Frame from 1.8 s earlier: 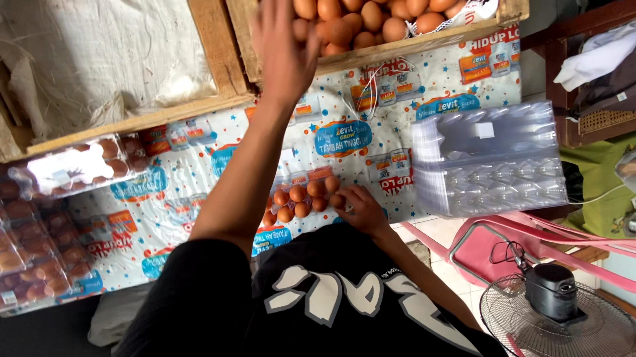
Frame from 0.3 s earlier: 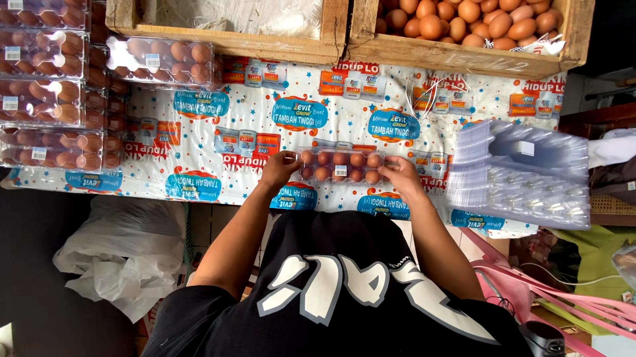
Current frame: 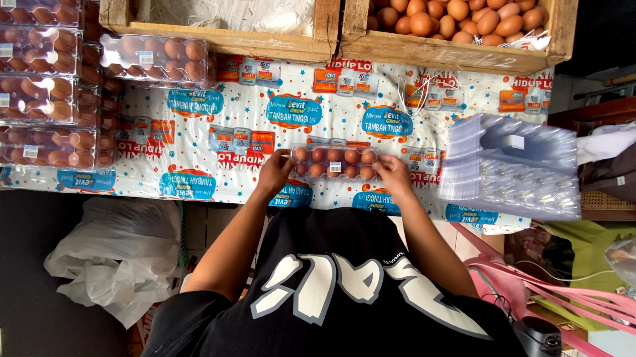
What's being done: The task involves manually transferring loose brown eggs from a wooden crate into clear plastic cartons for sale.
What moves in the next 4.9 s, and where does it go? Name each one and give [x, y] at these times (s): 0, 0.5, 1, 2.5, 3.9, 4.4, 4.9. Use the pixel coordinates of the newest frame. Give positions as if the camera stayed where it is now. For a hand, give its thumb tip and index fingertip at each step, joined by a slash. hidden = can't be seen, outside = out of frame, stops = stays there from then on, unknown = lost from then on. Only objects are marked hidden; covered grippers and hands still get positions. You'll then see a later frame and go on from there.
clear plastic egg carton: [335, 163] [334, 162] [335, 162] [147, 55] [142, 41] stops
left hand: [292, 160]/[292, 153] [310, 175]/[291, 169] [326, 176]/[293, 170] [130, 78]/[94, 74] [189, 112]/[173, 93] [362, 160]/[371, 151] [490, 189]/[479, 162]
right hand: [373, 163]/[380, 155] [358, 177]/[374, 165] [343, 176]/[375, 165] [179, 54]/[190, 63] [218, 76]/[223, 74] [398, 162]/[396, 156] [582, 185]/[583, 184]

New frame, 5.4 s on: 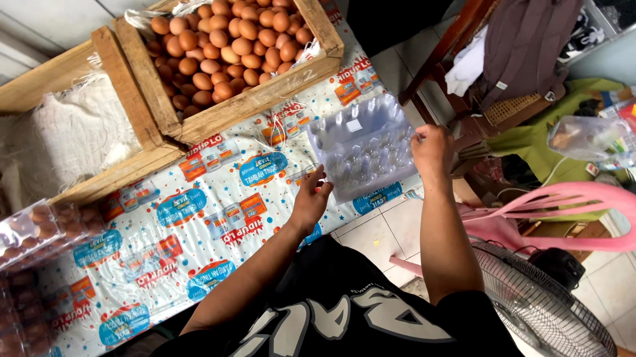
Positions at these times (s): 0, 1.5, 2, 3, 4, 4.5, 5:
clear plastic egg carton: [364, 149] [365, 149] [366, 149] [240, 202] [231, 217] stops
brown egg: hidden hidden hidden hidden hidden [217, 92] [222, 139]
left hand: [330, 183]/[322, 168] [314, 157]/[321, 162] [327, 155]/[327, 158] [198, 234]/[195, 227] [179, 218]/[177, 205] [168, 139]/[164, 123] [191, 74]/[191, 56]
right hand: [414, 138]/[416, 133] [414, 140]/[411, 136] [413, 141]/[408, 137] [284, 200]/[279, 184] [227, 148]/[225, 143] [217, 100]/[220, 84] [221, 154]/[229, 135]

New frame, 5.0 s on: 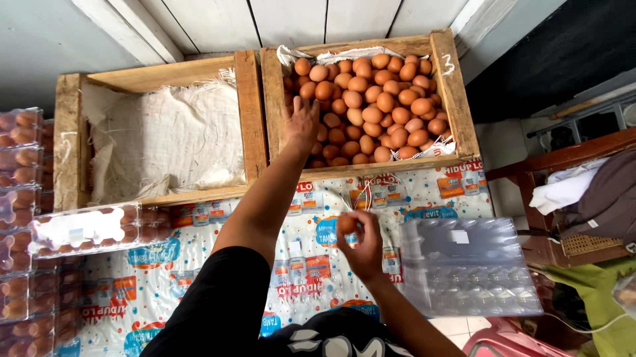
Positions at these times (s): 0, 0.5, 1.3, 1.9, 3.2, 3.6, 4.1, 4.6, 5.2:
brown egg: [347, 224] [324, 267] [294, 285] stops
brown egg: [303, 105] [277, 186] [256, 296] [281, 285] stops
brown egg: hidden hidden hidden hidden [370, 113] [377, 119] [324, 227] [308, 285] [313, 282]
brown egg: hidden hidden hidden hidden hidden [324, 88] [274, 205] [265, 288] [261, 294]
left hand: [311, 117]/[316, 101] [285, 195]/[280, 177] [258, 308]/[256, 286] [282, 292]/[281, 281] [319, 125]/[321, 105] [324, 100]/[328, 85] [284, 212]/[268, 192] [266, 299]/[267, 281] [260, 303]/[262, 286]
right hand: [334, 231]/[349, 215] [321, 275]/[326, 257] [297, 296]/[289, 281] [298, 294]/[291, 277] [362, 124]/[372, 107] [369, 125]/[385, 109] [318, 236]/[327, 216] [309, 295]/[307, 278] [312, 293]/[310, 276]

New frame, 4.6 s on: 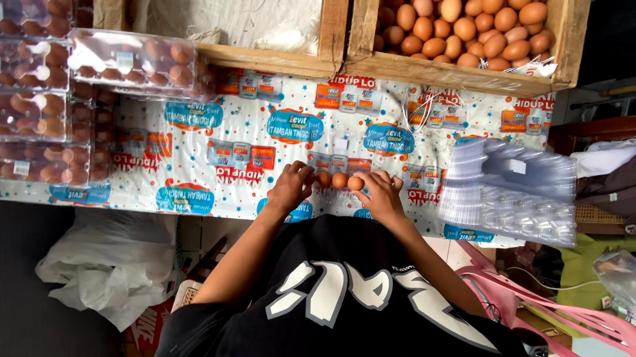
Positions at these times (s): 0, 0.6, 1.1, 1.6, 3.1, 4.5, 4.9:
brown egg: hidden hidden hidden hidden [490, 78] [371, 185] [370, 186]
brown egg: hidden hidden hidden hidden [414, 48] [304, 198] [303, 198]
left hand: [308, 187]/[312, 171] [304, 188]/[309, 172] [307, 187]/[317, 164] [378, 126]/[394, 116] [416, 64]/[419, 27] [306, 207]/[304, 192] [305, 207]/[306, 195]
right hand: [354, 192]/[356, 175] [353, 193]/[355, 175] [352, 195]/[357, 171] [463, 83]/[469, 74] [517, 68]/[487, 69] [368, 195]/[370, 178] [368, 195]/[369, 178]

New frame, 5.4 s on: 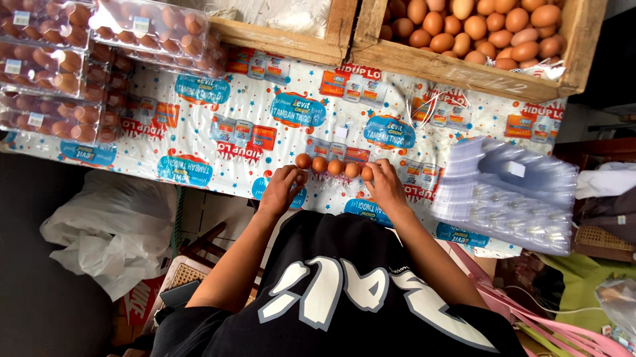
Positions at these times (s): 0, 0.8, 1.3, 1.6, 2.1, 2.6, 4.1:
left hand: [303, 186]/[303, 176] [317, 174]/[323, 158] [312, 172]/[320, 159] [314, 170]/[321, 158] [314, 172]/[320, 157] [291, 170]/[302, 155] [298, 186]/[294, 168]
right hand: [365, 182]/[367, 164] [349, 180]/[354, 163] [349, 179]/[355, 163] [348, 179]/[354, 163] [335, 174]/[337, 159] [355, 179]/[355, 166] [364, 185]/[373, 168]

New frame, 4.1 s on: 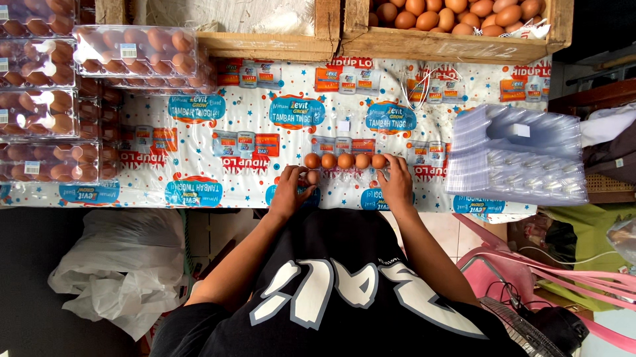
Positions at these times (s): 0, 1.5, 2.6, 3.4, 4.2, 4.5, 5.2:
brown egg: hidden hidden hidden [386, 18] [326, 172] stops
brown egg: hidden hidden hidden outside [346, 168] stops
left hand: [313, 187]/[306, 169] [311, 143]/[316, 135] [398, 7]/outside [382, 3]/[389, 3] [331, 183]/[329, 163] [327, 179]/[327, 164] [326, 182]/[322, 165]
right hand: [378, 174]/[384, 155] [414, 84]/[416, 77] [428, 8]/[443, 3] outside [342, 176]/[340, 157] [341, 180]/[339, 163] [338, 178]/[344, 165]

